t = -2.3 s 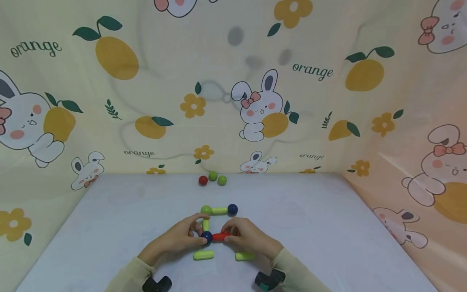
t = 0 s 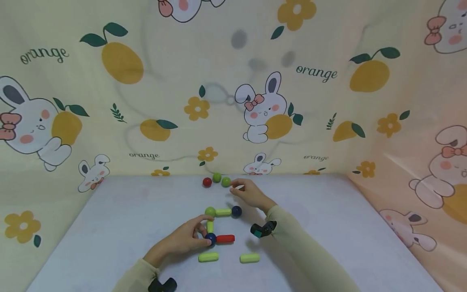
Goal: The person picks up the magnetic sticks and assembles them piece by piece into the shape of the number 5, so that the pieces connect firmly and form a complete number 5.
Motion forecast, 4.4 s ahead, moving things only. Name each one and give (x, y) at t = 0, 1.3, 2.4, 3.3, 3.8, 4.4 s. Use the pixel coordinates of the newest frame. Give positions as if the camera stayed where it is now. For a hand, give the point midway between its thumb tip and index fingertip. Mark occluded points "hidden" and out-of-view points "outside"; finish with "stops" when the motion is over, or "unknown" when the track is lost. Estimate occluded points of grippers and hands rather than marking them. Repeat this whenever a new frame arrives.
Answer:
green magnetic ball: (226, 182) (228, 186) (243, 201) (243, 225) (242, 233) (241, 236)
right hand: (234, 187) (230, 186) (245, 201) (244, 226) (245, 234) (243, 236)

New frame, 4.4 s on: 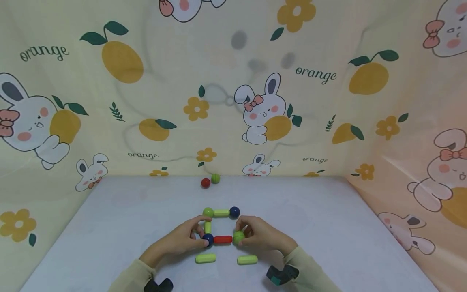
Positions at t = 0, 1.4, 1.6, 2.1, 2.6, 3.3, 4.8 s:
right hand: (241, 237) (241, 238) (240, 236) (239, 233) (239, 233) (247, 230) (243, 258)

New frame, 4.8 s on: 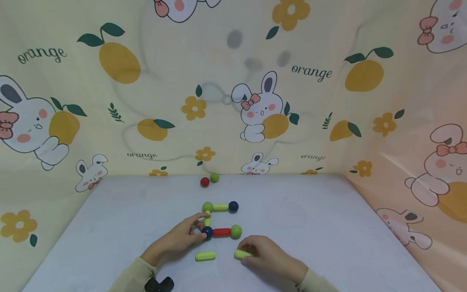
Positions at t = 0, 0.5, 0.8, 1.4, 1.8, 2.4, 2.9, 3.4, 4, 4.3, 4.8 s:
lime green magnetic stick: (244, 255) (242, 247) (242, 246) (242, 246) (239, 247) stops
right hand: (243, 255) (244, 243) (245, 242) (245, 241) (242, 241) (241, 241) (241, 241) (244, 231) (245, 217) (244, 222) (242, 228)

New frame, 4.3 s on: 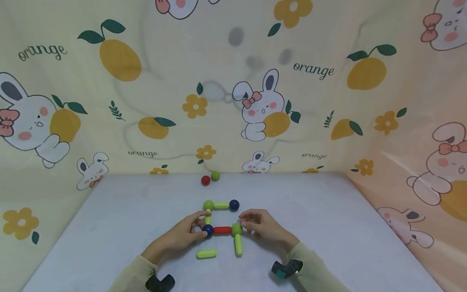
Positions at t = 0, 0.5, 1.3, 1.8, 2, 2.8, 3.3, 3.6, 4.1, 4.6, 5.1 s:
red magnetic ball: (206, 180) (206, 180) (206, 180) (206, 180) (206, 180) (206, 180) (206, 180) (206, 181) (204, 183) (197, 183) (190, 184)
left hand: (214, 223) (215, 223) (211, 219) (206, 208) (206, 199) (205, 181) (207, 176) (210, 177) (210, 183) (204, 183) (195, 181)

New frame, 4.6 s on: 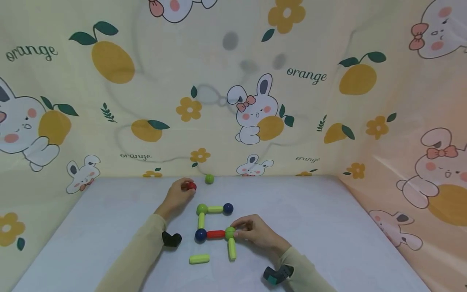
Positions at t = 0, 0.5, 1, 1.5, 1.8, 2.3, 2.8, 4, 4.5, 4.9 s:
red magnetic ball: (191, 187) (183, 187) (187, 190) (198, 200) (209, 207) (219, 224) (225, 236) (235, 257) (235, 263) (235, 265)
left hand: (198, 186) (189, 184) (194, 188) (207, 198) (218, 207) (228, 224) (234, 235) (242, 257) (243, 264) (241, 265)

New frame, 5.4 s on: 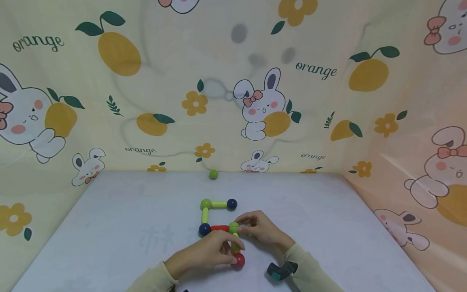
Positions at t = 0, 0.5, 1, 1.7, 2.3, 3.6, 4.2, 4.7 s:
lime green magnetic stick: (204, 254) (204, 254) (204, 254) (204, 254) (204, 253) (220, 259) stops
left hand: (245, 255) (237, 231) (227, 221) (212, 228) (207, 250) (222, 262) stops

